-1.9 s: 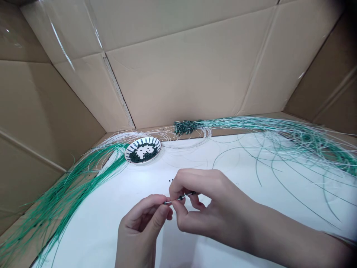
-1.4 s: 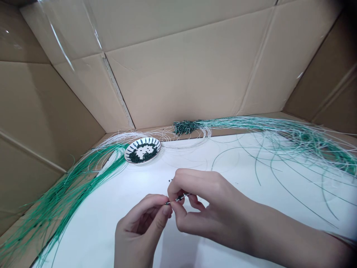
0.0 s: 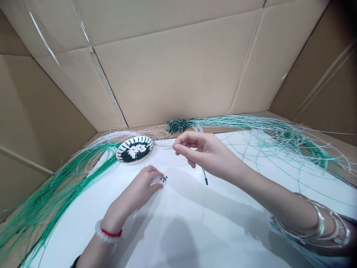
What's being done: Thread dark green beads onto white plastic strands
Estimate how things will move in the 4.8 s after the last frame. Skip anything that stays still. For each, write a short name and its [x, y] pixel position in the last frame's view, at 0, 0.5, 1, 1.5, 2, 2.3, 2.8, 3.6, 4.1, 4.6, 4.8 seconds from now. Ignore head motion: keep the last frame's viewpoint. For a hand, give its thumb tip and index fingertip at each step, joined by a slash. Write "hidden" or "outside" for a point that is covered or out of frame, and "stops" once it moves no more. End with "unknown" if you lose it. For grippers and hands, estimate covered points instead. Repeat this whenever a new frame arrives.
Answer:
green and white strands threaded with dark green beads: [205, 176] [206, 182] [209, 196] [169, 183] [150, 196] [139, 207] [137, 212] [139, 212] [138, 214] [147, 214] [147, 213]
left hand: [162, 181]/[166, 176] [164, 178]/[166, 181] [155, 189]/[156, 198] [143, 203]/[147, 207] [128, 206]/[132, 207] [121, 214]/[125, 217] [119, 220]/[122, 215] [120, 220]/[121, 210] [120, 222]/[122, 209] [124, 223]/[127, 213] [126, 224]/[130, 212]
right hand: [172, 146]/[174, 152] [172, 154]/[174, 160] [169, 174]/[166, 180] [155, 187]/[155, 191] [137, 204]/[137, 210] [123, 218]/[117, 223] [119, 223]/[115, 227] [122, 224]/[117, 229] [123, 224]/[116, 231] [133, 223]/[127, 227] [135, 221]/[130, 227]

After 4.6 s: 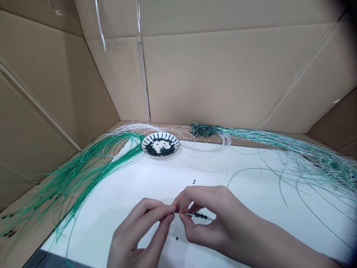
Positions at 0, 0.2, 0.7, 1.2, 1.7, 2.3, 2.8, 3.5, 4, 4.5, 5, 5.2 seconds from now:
left hand: [170, 218]/[180, 209] [169, 219]/[181, 208] [174, 214]/[178, 214] [173, 216]/[176, 219] [176, 211]/[167, 211] [171, 215]/[166, 214] [172, 217]/[171, 216] [173, 216]/[173, 215] [181, 220]/[175, 221] [170, 221]/[178, 223] [176, 220]/[174, 222] [180, 223]/[176, 224]
right hand: [182, 221]/[179, 224] [183, 220]/[180, 225] [185, 223]/[183, 224] [185, 225]/[183, 225] [176, 221]/[182, 224] [176, 222]/[183, 224] [176, 223]/[182, 224] [177, 226]/[185, 227] [179, 227]/[184, 227] [176, 225]/[182, 224] stops

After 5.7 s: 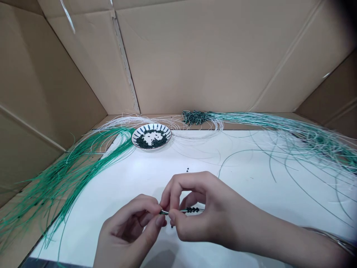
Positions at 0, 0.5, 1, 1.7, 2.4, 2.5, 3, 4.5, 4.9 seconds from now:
green and white strands threaded with dark green beads: [192, 210] [191, 208] [186, 197] [184, 201] [180, 200] [183, 201] [178, 201] [186, 213] [186, 215]
left hand: [164, 213]/[161, 214] [162, 212]/[162, 216] [157, 207]/[158, 206] [157, 206]/[159, 209] [157, 201]/[154, 196] [158, 203]/[154, 199] [153, 201]/[150, 199] [161, 215]/[137, 196] [166, 219]/[139, 202]
right hand: [170, 228]/[171, 221] [171, 223]/[172, 221] [160, 208]/[162, 218] [155, 212]/[160, 219] [155, 213]/[162, 214] [162, 213]/[163, 216] [162, 216]/[161, 209] [163, 223]/[166, 227] [163, 232]/[171, 237]

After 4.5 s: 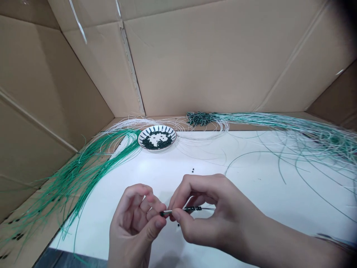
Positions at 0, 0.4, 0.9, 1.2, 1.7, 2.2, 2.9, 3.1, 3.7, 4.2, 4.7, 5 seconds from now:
green and white strands threaded with dark green beads: [192, 209] [192, 211] [195, 213] [195, 213] [198, 214] [200, 216] [199, 212] [200, 215] [200, 214] [191, 199] [192, 197] [201, 174]
left hand: [169, 209]/[146, 193] [175, 212]/[148, 198] [174, 212]/[150, 207] [177, 214]/[153, 210] [180, 216]/[159, 204] [175, 214]/[159, 205] [176, 213]/[159, 206] [178, 214]/[158, 207] [172, 215]/[163, 208] [166, 206]/[170, 209] [165, 199]/[169, 215] [180, 222]/[184, 214]
right hand: [170, 219]/[174, 221] [171, 226]/[178, 230] [180, 222]/[187, 234] [182, 220]/[184, 228] [187, 226]/[189, 233] [188, 230]/[188, 232] [186, 229]/[189, 231] [188, 232]/[190, 232] [191, 230]/[191, 231] [176, 207]/[178, 214] [182, 212]/[181, 206] [186, 181]/[189, 187]

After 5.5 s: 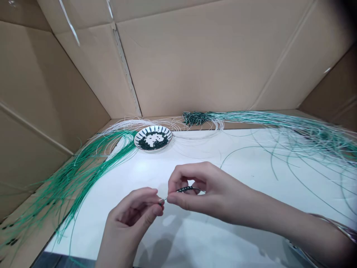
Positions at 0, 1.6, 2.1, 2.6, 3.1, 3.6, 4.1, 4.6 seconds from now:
green and white strands threaded with dark green beads: [185, 189] [186, 208] [189, 209] [182, 203] [260, 180] [268, 175] [190, 173] [188, 192]
dark green bead: [161, 203] [155, 209] [163, 211] [163, 206] hidden hidden hidden hidden
left hand: [160, 200]/[156, 197] [159, 209]/[144, 199] [153, 213]/[147, 201] [158, 202]/[161, 213] [193, 174]/[189, 163] [193, 166]/[191, 170] [168, 179]/[167, 184] [164, 192]/[160, 190]
right hand: [167, 203]/[174, 203] [172, 219]/[166, 221] [175, 221]/[171, 224] [163, 215]/[166, 215] [204, 138]/[208, 145] [209, 133]/[211, 135] [172, 184]/[174, 185] [166, 198]/[168, 203]

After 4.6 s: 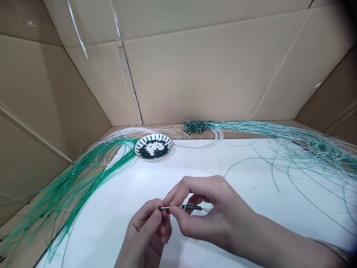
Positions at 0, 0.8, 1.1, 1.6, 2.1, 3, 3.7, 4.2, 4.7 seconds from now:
green and white strands threaded with dark green beads: [191, 207] [189, 208] [190, 209] [190, 207] [191, 206] [189, 204] [187, 198] [185, 206] [191, 202]
left hand: [166, 207]/[162, 203] [165, 207]/[166, 206] [166, 208]/[165, 207] [169, 209]/[165, 209] [169, 210]/[167, 209] [170, 210]/[168, 213] [168, 206]/[163, 206] [167, 204]/[164, 214] [159, 204]/[155, 200]
right hand: [168, 213]/[171, 219] [169, 216]/[172, 223] [170, 216]/[172, 223] [169, 215]/[172, 223] [169, 219]/[174, 222] [167, 211]/[171, 218] [161, 204]/[166, 212] [166, 215]/[166, 215] [168, 208]/[173, 212]

